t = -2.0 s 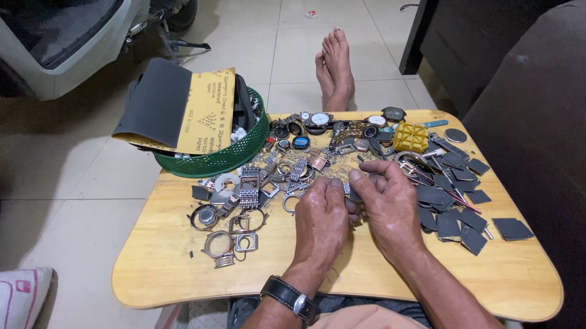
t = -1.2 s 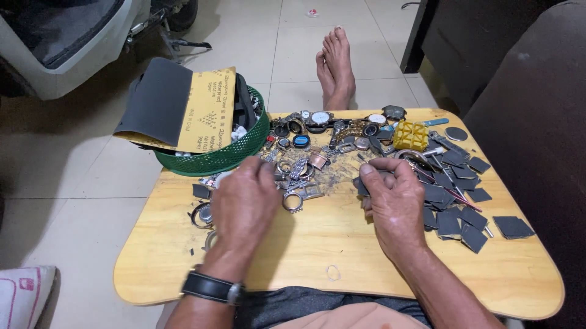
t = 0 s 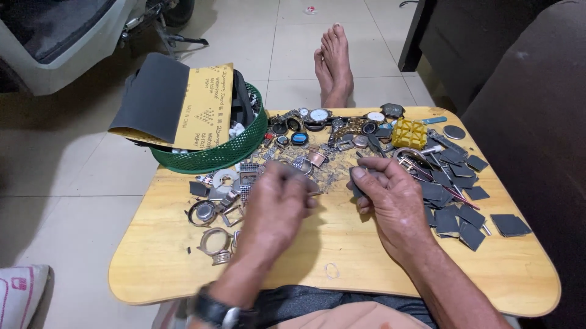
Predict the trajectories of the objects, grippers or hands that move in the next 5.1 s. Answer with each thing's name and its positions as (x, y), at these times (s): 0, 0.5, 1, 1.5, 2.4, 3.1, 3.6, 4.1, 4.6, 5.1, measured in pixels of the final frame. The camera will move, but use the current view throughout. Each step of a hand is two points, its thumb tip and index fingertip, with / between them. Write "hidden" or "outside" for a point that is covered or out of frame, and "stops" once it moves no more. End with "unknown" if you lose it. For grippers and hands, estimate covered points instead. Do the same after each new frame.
round metal watch case: (300, 181) (339, 188) hidden hidden hidden (349, 192) (350, 187) (349, 193) (350, 194) (345, 192)
left hand: (302, 179)/(307, 185) (334, 184)/(346, 190) (344, 193)/(353, 196) (349, 193)/(355, 199) (344, 190)/(352, 193) (342, 190)/(352, 195) (343, 186)/(349, 198) (336, 191)/(349, 191) stops
right hand: (356, 170)/(361, 160) (347, 181)/(349, 168) (350, 183)/(350, 167) (351, 178)/(349, 166) (353, 182)/(348, 170) (354, 176)/(352, 167) (368, 171)/(366, 164) (363, 174)/(362, 165) (363, 173)/(361, 166) (351, 176)/(347, 168)

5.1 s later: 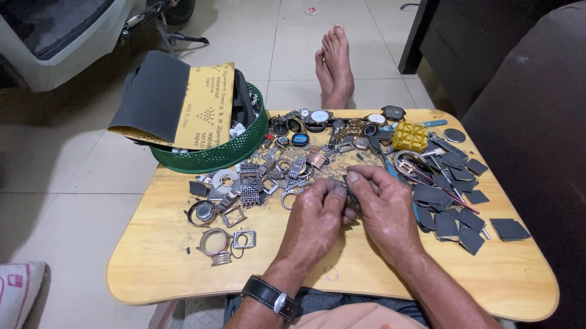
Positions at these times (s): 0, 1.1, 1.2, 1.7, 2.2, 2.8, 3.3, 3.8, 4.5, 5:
small dark sandpaper piece: (351, 190) (351, 187) (359, 185) (356, 188) (354, 188) (366, 185) (361, 185) (354, 190) stops
right hand: (353, 177)/(349, 169) (357, 177)/(353, 170) (367, 172)/(364, 167) (363, 177)/(358, 170) (358, 178)/(354, 171) (372, 172)/(369, 165) (367, 173)/(365, 167) (359, 179)/(356, 169) (360, 176)/(359, 166) (355, 176)/(356, 169)

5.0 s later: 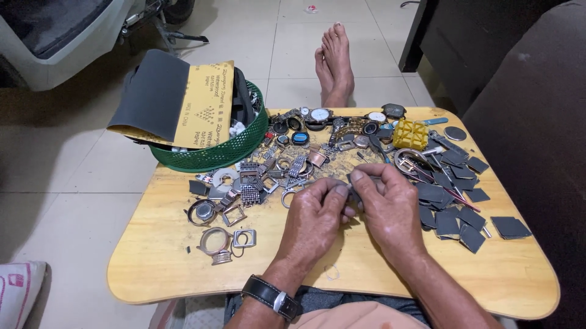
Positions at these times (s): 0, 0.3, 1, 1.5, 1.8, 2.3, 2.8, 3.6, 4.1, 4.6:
left hand: (344, 189)/(354, 193) (342, 189)/(352, 194) (345, 190)/(354, 194) (342, 189)/(355, 194) (344, 192)/(356, 195) (350, 198)/(360, 204) (340, 191)/(354, 193) (341, 192)/(354, 197) stops

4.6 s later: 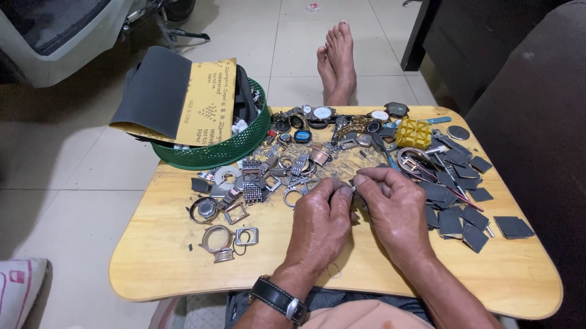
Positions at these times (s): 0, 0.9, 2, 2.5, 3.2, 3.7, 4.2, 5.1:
small dark sandpaper piece: (357, 193) (357, 191) (354, 186) (351, 186) (354, 180) (355, 184) (353, 188) (352, 189)
left hand: (343, 192)/(355, 197) (344, 191)/(357, 198) (343, 182)/(350, 197) stops

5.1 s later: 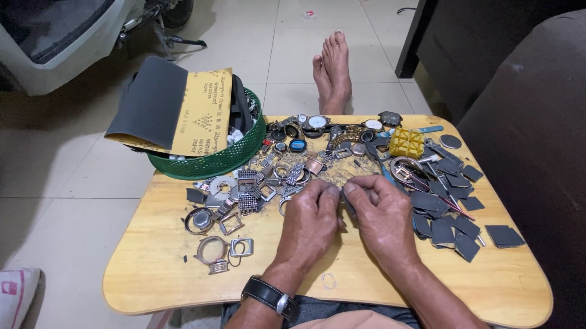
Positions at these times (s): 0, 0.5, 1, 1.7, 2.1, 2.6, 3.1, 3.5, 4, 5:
small dark sandpaper piece: (347, 198) (349, 197) (351, 191) (367, 190) (368, 190) (368, 193) (350, 197) (358, 191) (349, 197) (350, 194)
right hand: (348, 188)/(349, 183) (349, 188)/(350, 182) (354, 180)/(356, 174) (354, 183)/(355, 178) (355, 183)/(356, 178) (356, 185)/(358, 180) (352, 182)/(352, 178) (364, 179)/(364, 174) (357, 184)/(357, 180) (356, 180)/(357, 178)

